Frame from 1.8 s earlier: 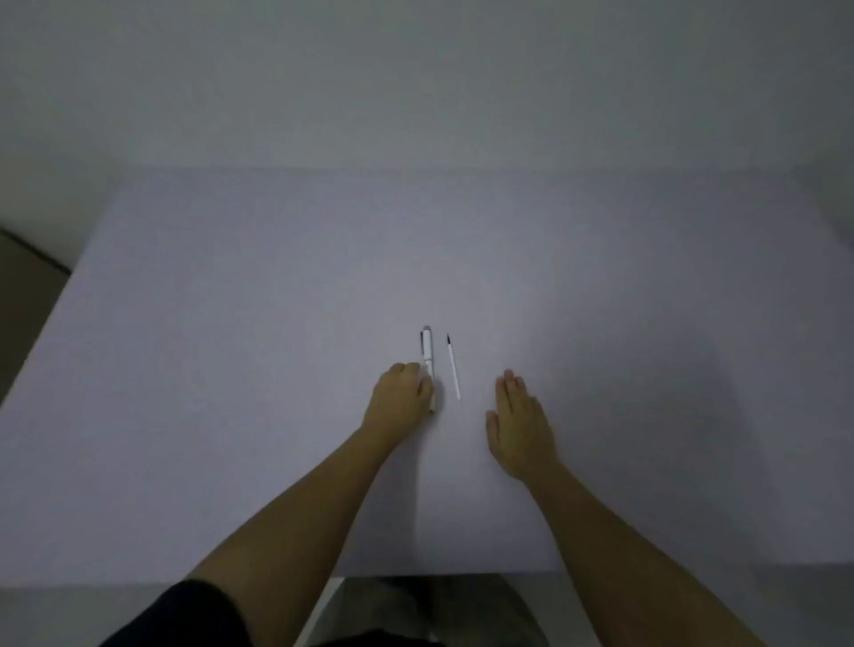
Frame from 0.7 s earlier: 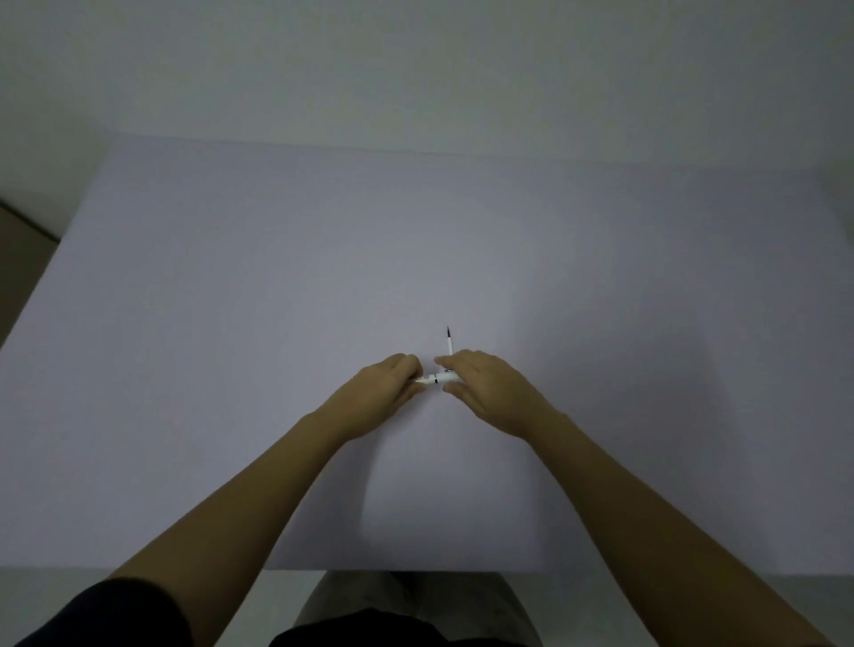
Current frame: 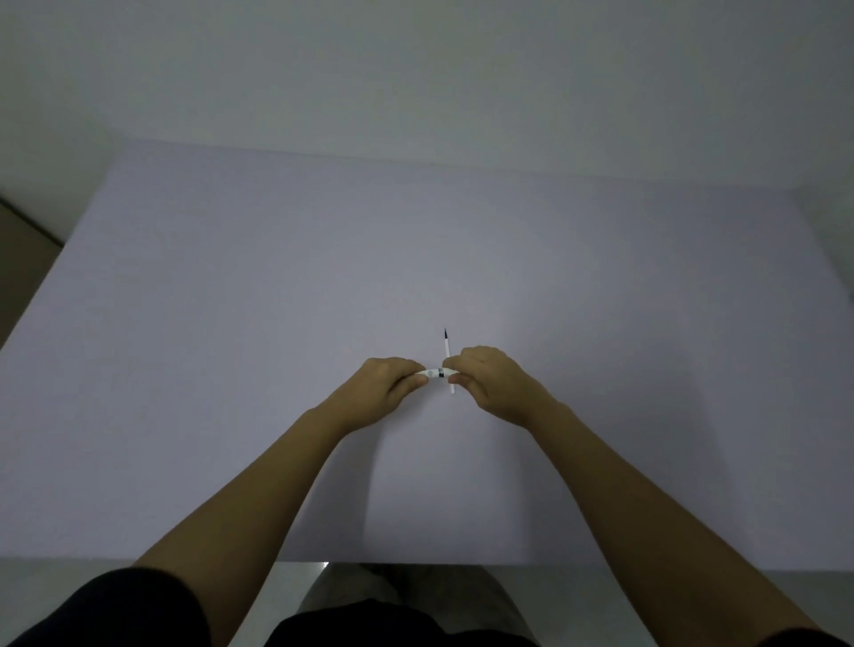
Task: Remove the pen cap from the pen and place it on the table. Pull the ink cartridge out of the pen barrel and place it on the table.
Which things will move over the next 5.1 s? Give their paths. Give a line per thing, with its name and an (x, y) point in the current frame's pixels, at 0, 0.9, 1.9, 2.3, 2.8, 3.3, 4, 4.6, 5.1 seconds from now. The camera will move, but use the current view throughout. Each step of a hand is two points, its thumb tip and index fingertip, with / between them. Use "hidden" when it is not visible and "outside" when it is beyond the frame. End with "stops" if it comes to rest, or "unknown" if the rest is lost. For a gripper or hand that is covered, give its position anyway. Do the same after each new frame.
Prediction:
white pen barrel: (422, 374) (403, 353) (424, 340) (427, 351) (425, 348) (424, 348) (419, 352) stops
white pen cap: (454, 372) (475, 367) hidden hidden (479, 370) stops
silver pen tip section: hidden (434, 339) (455, 322) (456, 344) (451, 346) (458, 345) (458, 342) (460, 346) (461, 350)
left hand: (423, 373)/(426, 378) (408, 350)/(409, 365) (430, 338)/(430, 351) (427, 349)/(428, 368) (428, 347)/(431, 353) (429, 349)/(430, 353) (418, 356)/(418, 363) (421, 355)/(425, 362) (424, 357)/(428, 363)
right hand: (458, 373)/(453, 372) (472, 355)/(471, 344) (449, 324)/(440, 330) (452, 346)/(445, 343) (447, 348)/(444, 344) (448, 346)/(446, 337) (451, 342)/(447, 333) (448, 346)/(447, 338) (455, 348)/(453, 341)

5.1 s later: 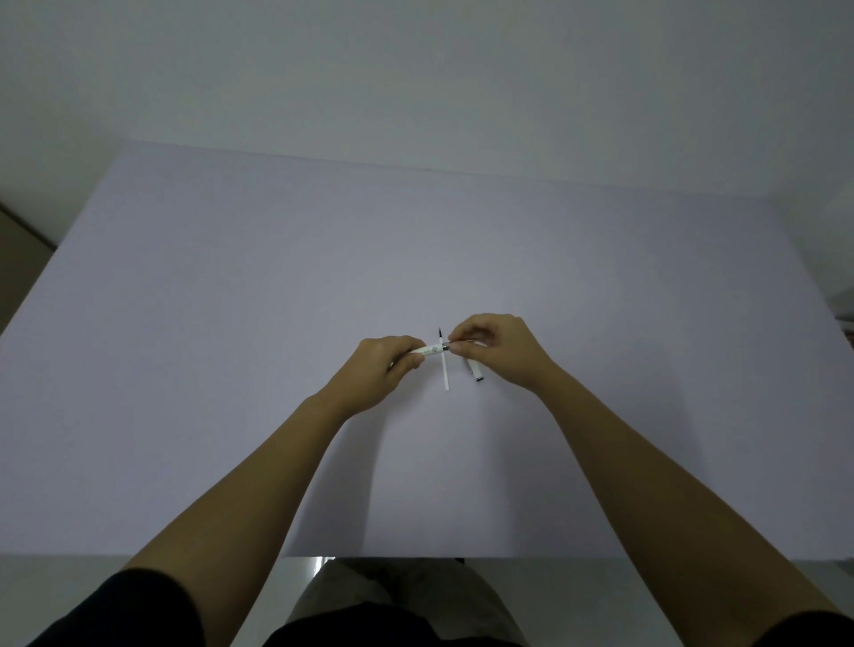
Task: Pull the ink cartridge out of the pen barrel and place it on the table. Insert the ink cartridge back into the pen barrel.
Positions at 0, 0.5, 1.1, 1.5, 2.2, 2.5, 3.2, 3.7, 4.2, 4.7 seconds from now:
white pen barrel: (420, 351) (421, 347) (425, 349) (409, 349) (416, 333) (428, 339) (393, 328) (385, 329) (386, 327) (391, 333)
silver pen tip section: (456, 344) (458, 340) (475, 322) (487, 334) (482, 361) stops
black and yellow ink cartridge: hidden hidden (446, 338) (429, 334) (435, 308) (445, 314) (452, 340) (449, 350) stops
white ink cartridge: (443, 360) (443, 360) (443, 360) (443, 360) (443, 360) (443, 360) (443, 360) (441, 357) (440, 361) (434, 305)
left hand: (420, 352)/(424, 358) (421, 349)/(425, 355) (408, 351)/(439, 332) (395, 353)/(425, 334) (405, 335)/(430, 315) (416, 342)/(438, 318) (389, 327)/(401, 324) (382, 329)/(393, 324) (382, 327)/(394, 323) (387, 334)/(399, 327)
right hand: (451, 343)/(449, 336) (449, 336)/(452, 330) (460, 332)/(460, 317) (482, 338)/(487, 326) (478, 338)/(475, 338) (449, 320)/(444, 317) (450, 333)/(456, 339) (441, 331)/(446, 341) (440, 341)/(445, 349) (450, 293)/(439, 303)

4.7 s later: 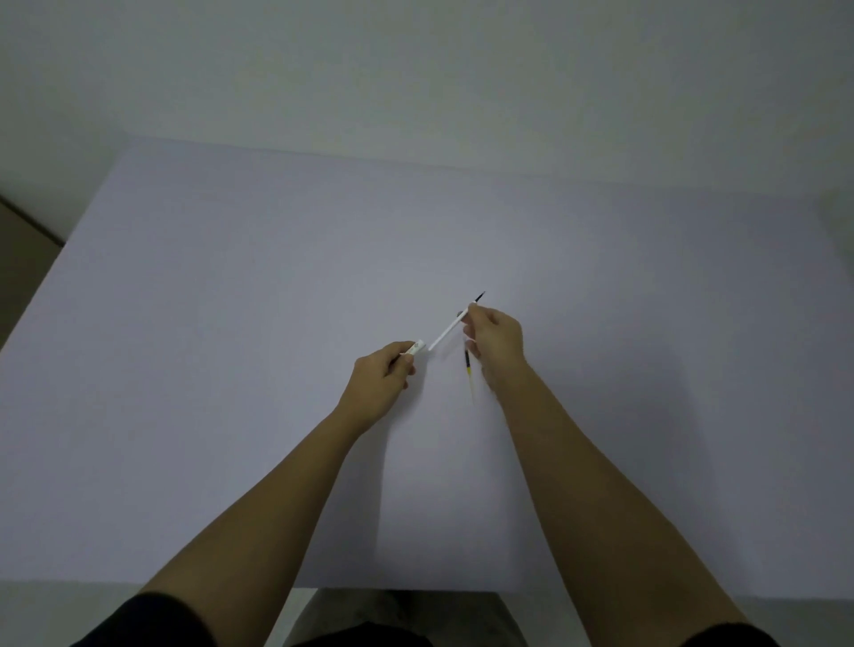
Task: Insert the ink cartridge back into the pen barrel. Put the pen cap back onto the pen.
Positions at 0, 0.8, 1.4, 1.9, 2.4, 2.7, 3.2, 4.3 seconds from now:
white pen barrel: (410, 351) (431, 350) (441, 355) (429, 346) (419, 344) (431, 343) (445, 341) (444, 357)
silver pen tip section: (507, 383) (507, 383) (507, 383) (507, 383) (519, 366) (513, 336) (520, 329) (491, 361)
white ink cartridge: (456, 321) (490, 334) (472, 350) (459, 336) (448, 333) (460, 335) (475, 335) hidden
left hand: (406, 352)/(418, 344) (421, 353)/(439, 346) (440, 356)/(451, 358) (424, 347)/(438, 345) (413, 346)/(427, 344) (426, 343)/(440, 343) (438, 342)/(451, 341) (441, 358)/(454, 360)
right hand: (473, 308)/(461, 318) (509, 322)/(502, 321) (470, 345)/(463, 350) (520, 371)/(519, 366) (521, 371)/(522, 365) (515, 335)/(514, 332) (521, 330)/(522, 322) (486, 357)/(486, 359)

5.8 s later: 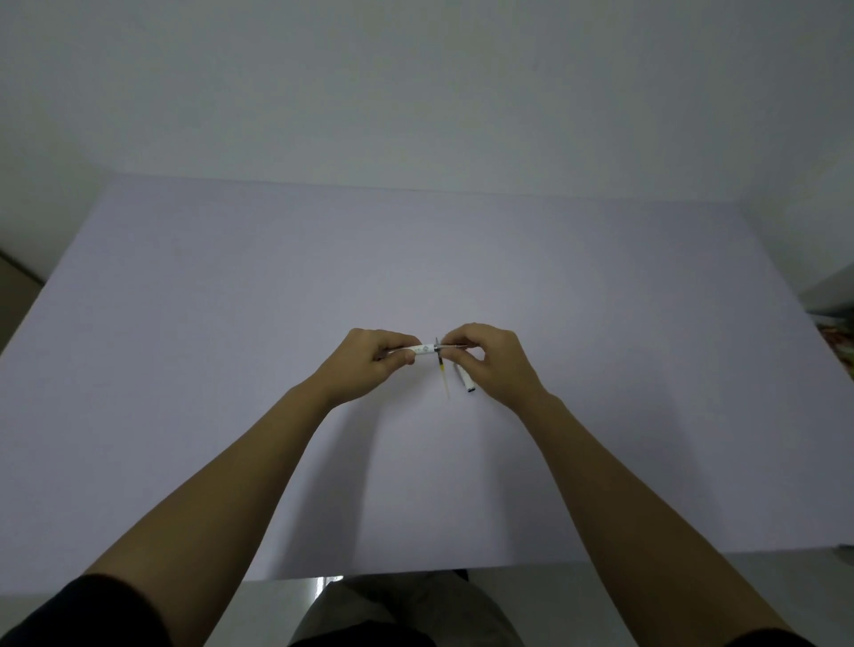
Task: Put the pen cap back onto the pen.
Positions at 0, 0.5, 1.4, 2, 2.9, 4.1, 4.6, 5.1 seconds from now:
white pen barrel: (414, 350) (416, 350) (413, 353) (414, 348) (414, 345) (395, 347) (400, 341) (408, 348)
white pen cap: (464, 376) (464, 376) (464, 376) (464, 376) (464, 376) (468, 321) (448, 319) (439, 326)
silver pen tip section: (451, 347) (452, 346) (448, 350) (448, 344) (438, 340) (425, 335) (424, 330) hidden
left hand: (411, 350)/(423, 351) (413, 351)/(425, 353) (408, 354)/(420, 357) (409, 350)/(422, 346) (407, 348)/(417, 336) (391, 348)/(401, 344) (395, 342)/(405, 340) (407, 352)/(408, 357)
right hand: (445, 348)/(442, 345) (447, 348)/(442, 345) (441, 356)/(440, 347) (443, 348)/(440, 346) (442, 327)/(448, 351) (465, 316)/(463, 317) (445, 316)/(441, 317) (432, 323)/(427, 326)

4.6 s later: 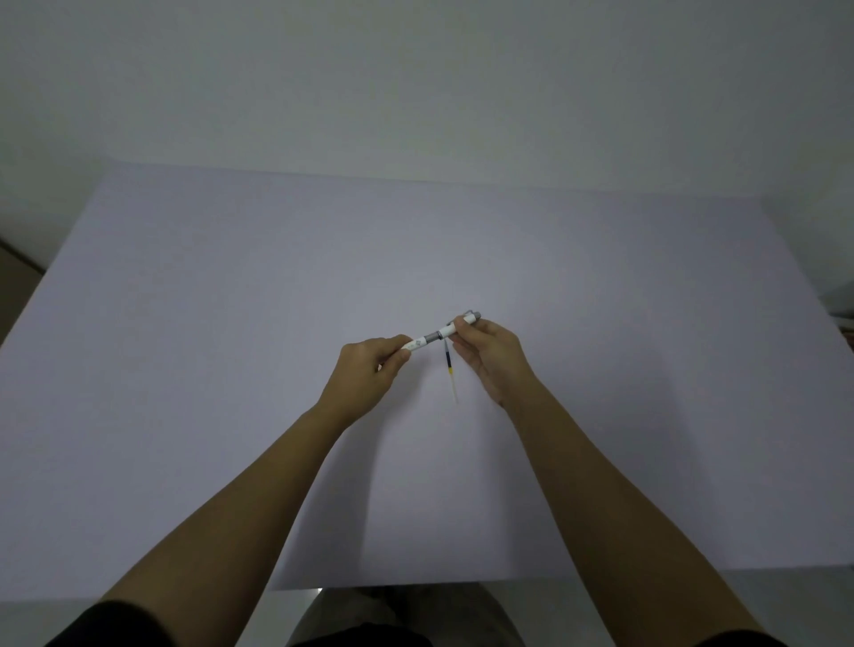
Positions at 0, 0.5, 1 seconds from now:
white pen barrel: (408, 347) (417, 354) (423, 375)
white pen cap: (459, 324) (449, 332) (427, 343)
left hand: (404, 348)/(414, 345) (415, 359)/(417, 364) (424, 377)/(415, 400)
right hand: (456, 321)/(451, 323) (442, 328)/(437, 331) (478, 382)/(491, 358)

